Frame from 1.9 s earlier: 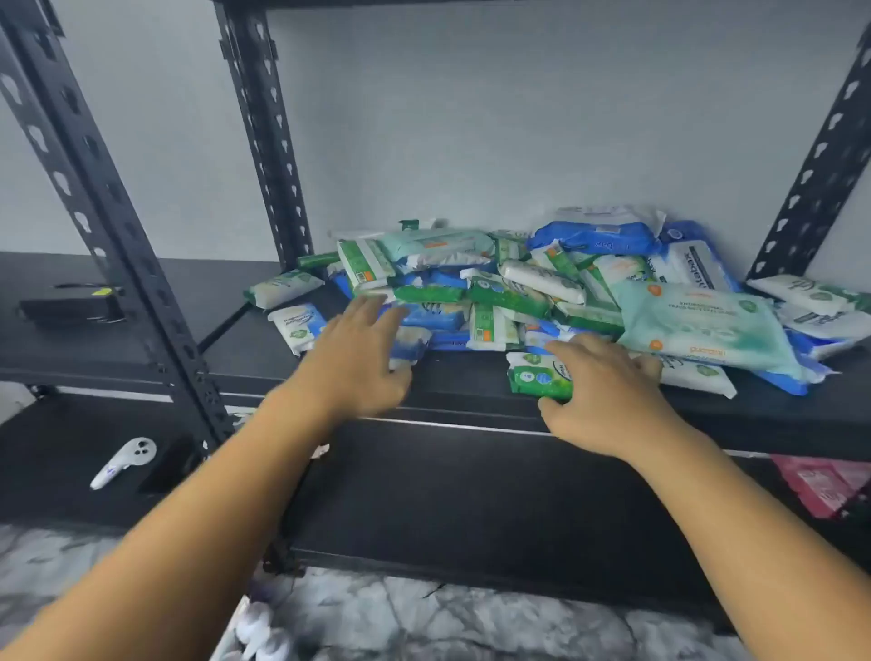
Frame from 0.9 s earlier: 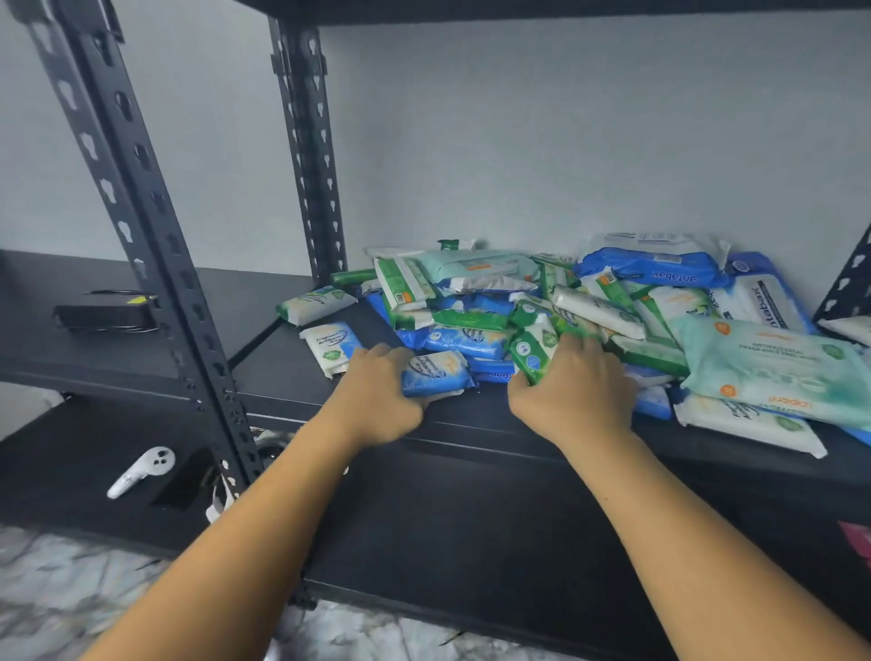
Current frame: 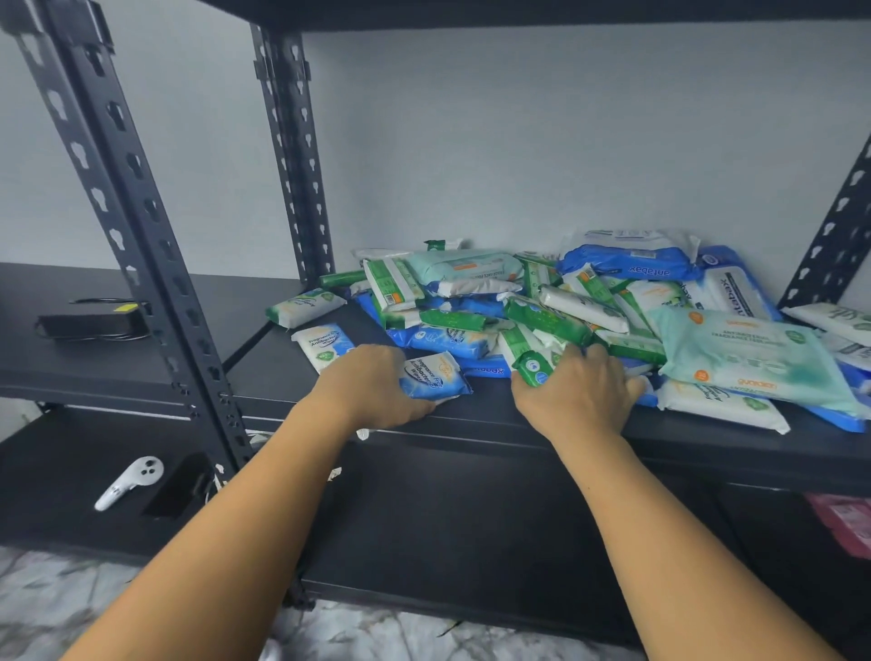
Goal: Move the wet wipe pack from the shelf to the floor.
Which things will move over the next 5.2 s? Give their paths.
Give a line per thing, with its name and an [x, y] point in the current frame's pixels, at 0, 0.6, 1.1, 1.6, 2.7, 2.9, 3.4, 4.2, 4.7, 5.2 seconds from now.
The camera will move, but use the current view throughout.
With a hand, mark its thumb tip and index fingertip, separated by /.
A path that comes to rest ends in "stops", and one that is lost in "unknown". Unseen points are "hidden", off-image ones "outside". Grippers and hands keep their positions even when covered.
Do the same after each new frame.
small blue and white wipe packs: [430, 376] [460, 539] outside outside hidden hidden hidden hidden outside outside
small green and white wipe packs: [531, 358] [636, 545] outside outside hidden hidden hidden hidden outside outside
large mint green wipe pack: [755, 357] [755, 357] [755, 357] [755, 357] [755, 357] [740, 355] [778, 324] [813, 296] outside outside
large blue and white wipe pack: [630, 255] [630, 255] [630, 255] [630, 255] [630, 255] [630, 255] [657, 251] [692, 204] [679, 513] outside
left hand: [435, 399]/[399, 384] [471, 569]/[422, 545] outside outside [669, 385]/[658, 351] [632, 341]/[624, 295] [634, 273]/[636, 219] [703, 237]/[691, 152] [716, 606]/[674, 456] outside/[503, 657]
right hand: [515, 369]/[570, 368] [611, 553]/[673, 596] outside outside [789, 415]/[766, 359] [750, 397]/[737, 311] [741, 342]/[751, 274] [785, 321]/[812, 255] outside/[843, 644] outside

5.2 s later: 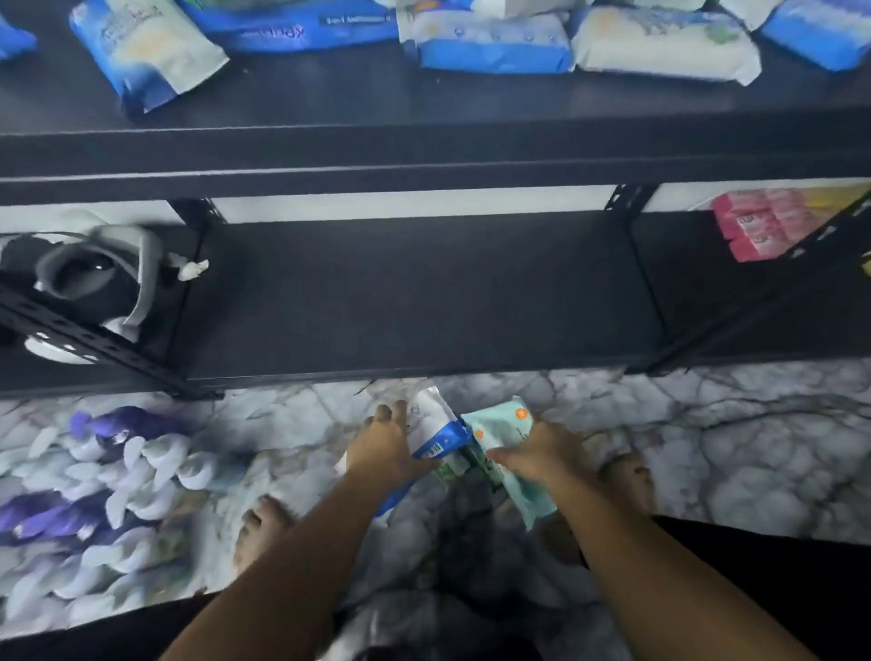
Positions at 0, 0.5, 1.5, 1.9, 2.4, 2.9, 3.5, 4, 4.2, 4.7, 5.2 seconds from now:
large mint green wipe pack: [510, 450] [503, 441] hidden hidden hidden hidden hidden hidden [532, 468] stops
small blue striped wipe packs: [490, 41] [490, 41] [490, 41] [541, 60] outside [616, 1] [624, 10] outside outside [627, 401] [510, 400]
small white and blue wipe packs: [664, 44] [664, 44] [664, 44] [727, 35] outside [819, 14] outside outside outside [678, 419] [574, 408]
left hand: [443, 456]/[402, 403] [441, 447]/[414, 407] [514, 77]/outside [541, 87]/[488, 37] outside [573, 34]/outside [587, 37]/outside outside outside [621, 439]/[603, 367] [500, 416]/[492, 387]
right hand: [487, 449]/[522, 445] [477, 464]/[526, 420] [638, 55]/outside [716, 49]/[753, 13] [792, 64]/[852, 13] [788, 63]/[853, 37] outside [833, 43]/outside outside [636, 431]/[646, 433] [571, 427]/[600, 420]

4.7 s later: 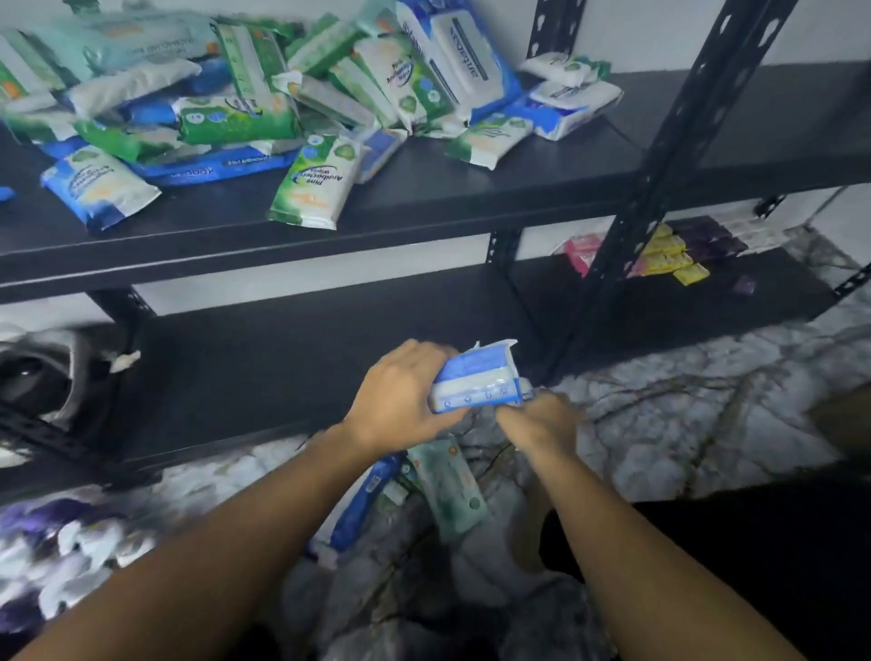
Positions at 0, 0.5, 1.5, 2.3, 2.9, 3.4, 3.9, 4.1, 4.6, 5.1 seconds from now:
small blue striped wipe packs: [474, 377] [430, 424] [413, 427] stops
small white and blue wipe packs: [524, 391] [483, 429] [457, 427] stops
small blue and white wipe packs: [99, 187] [99, 187] [99, 187] [138, 194] [85, 183] outside outside outside [261, 391] [340, 536]
small green wipe packs: [317, 180] [317, 180] [317, 180] [277, 172] [170, 107] [169, 105] [153, 105] [126, 76] [322, 376] [387, 513]
left hand: [473, 404]/[457, 359] [423, 438]/[414, 415] [396, 440]/[391, 418] [138, 187]/[89, 132] [85, 199]/[28, 167] outside [14, 183]/outside outside [272, 422]/[247, 403] [354, 548]/[325, 533]
right hand: [498, 406]/[514, 411] [480, 433]/[506, 424] [446, 426]/[456, 397] [257, 206]/[294, 161] [182, 137]/[186, 90] [211, 154]/[208, 90] [210, 151]/[219, 130] [192, 135]/[208, 108] [308, 396]/[335, 379] [370, 552]/[397, 515]

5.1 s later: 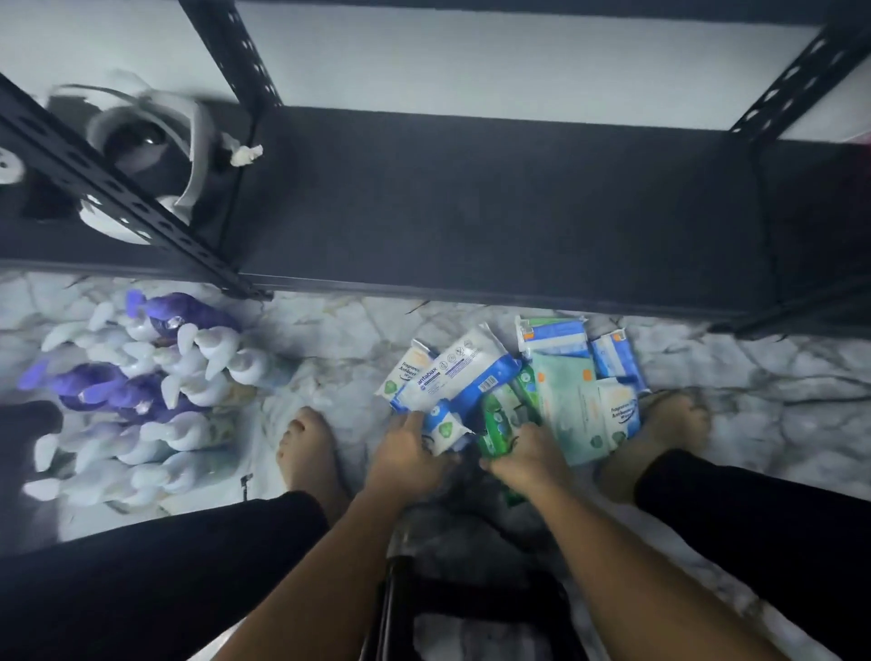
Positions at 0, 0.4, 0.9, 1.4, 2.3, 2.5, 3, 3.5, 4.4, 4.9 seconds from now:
small blue and white wipe packs: [444, 428] [409, 368] [405, 359] [391, 366] stops
small green wipe packs: [501, 425] [509, 361] [516, 372] [518, 381] stops
left hand: [460, 452]/[428, 419] [410, 391]/[387, 366] [412, 382]/[392, 353] [380, 298]/[383, 281] outside outside outside outside outside outside
right hand: [474, 461]/[508, 429] [492, 382]/[529, 336] [490, 394]/[530, 343] [439, 285]/[450, 243] outside outside outside outside outside outside

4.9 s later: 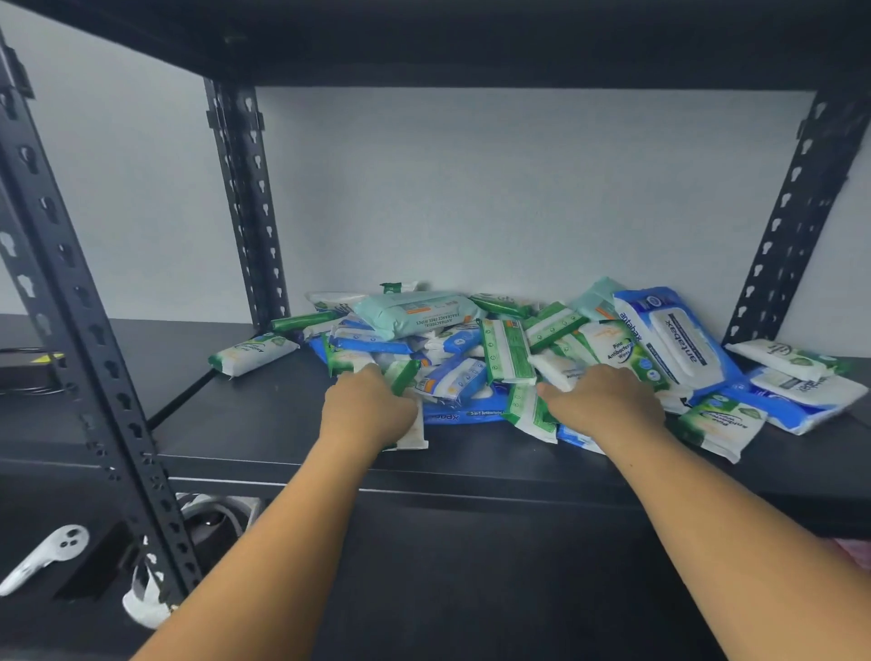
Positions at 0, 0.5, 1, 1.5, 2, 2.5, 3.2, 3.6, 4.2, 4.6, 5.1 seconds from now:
green striped wipe packs: [397, 379] [394, 394] [470, 557] outside outside outside outside stops
white, blue and green wipe packs: [561, 371] [576, 392] [615, 548] outside outside outside outside stops
green striped wipe packs: [533, 412] [533, 412] [533, 412] [533, 412] [533, 412] [533, 412] [533, 412] [533, 412] [567, 412] [600, 387] [548, 335]
blue and green wipe packs: [582, 438] [582, 438] [582, 438] [582, 438] [582, 438] [582, 438] [582, 438] [582, 438] [635, 438] [706, 397] [663, 440]
left hand: [410, 388]/[381, 390] [396, 422]/[357, 397] [470, 595]/[446, 576] outside outside outside [415, 595]/[419, 557] [505, 442]/[505, 405] [577, 430]/[551, 407] [613, 410]/[587, 368] [555, 360]/[527, 334]
right hand: [538, 382]/[584, 392] [586, 418]/[608, 412] [584, 565]/[633, 604] outside outside outside [496, 546]/[481, 519] [585, 430]/[586, 409] [626, 461]/[667, 450] [697, 413]/[736, 410] [674, 459]/[687, 451]

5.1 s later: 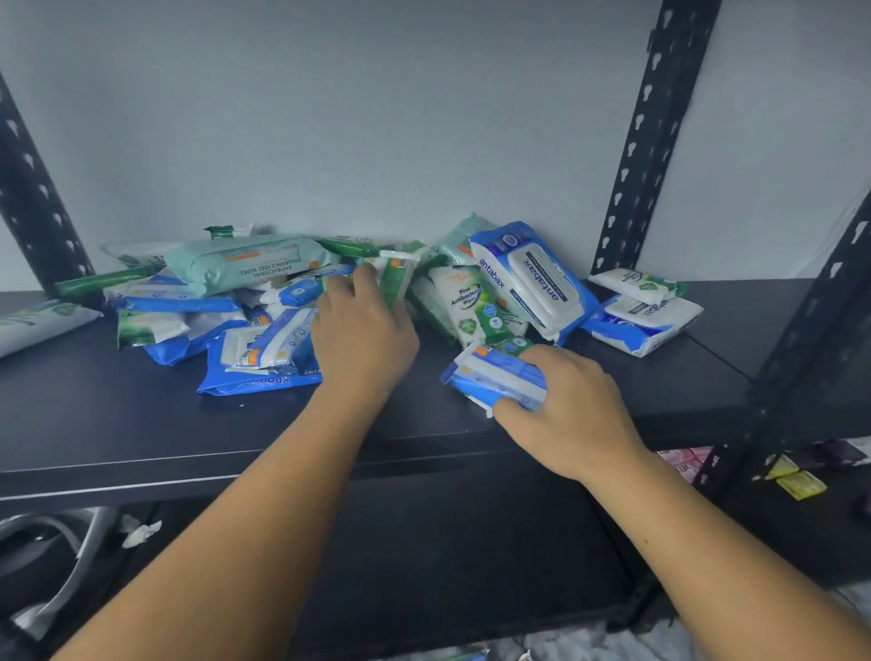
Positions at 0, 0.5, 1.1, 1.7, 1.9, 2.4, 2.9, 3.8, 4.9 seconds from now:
green striped wipe packs: [395, 277] [393, 307] [420, 355] [478, 617] outside outside outside outside hidden
blue and green wipe packs: [497, 379] [504, 355] [543, 366] [653, 592] outside outside outside outside hidden
left hand: [396, 304]/[366, 276] [379, 341]/[338, 281] [410, 392]/[370, 346] [461, 650]/[447, 555] outside outside outside [321, 630]/[310, 622] [305, 330]/[256, 328]
right hand: [505, 398]/[522, 388] [478, 376]/[541, 355] [541, 395]/[578, 380] [612, 581]/[638, 582] outside outside outside [363, 596]/[363, 563] [451, 346]/[491, 353]

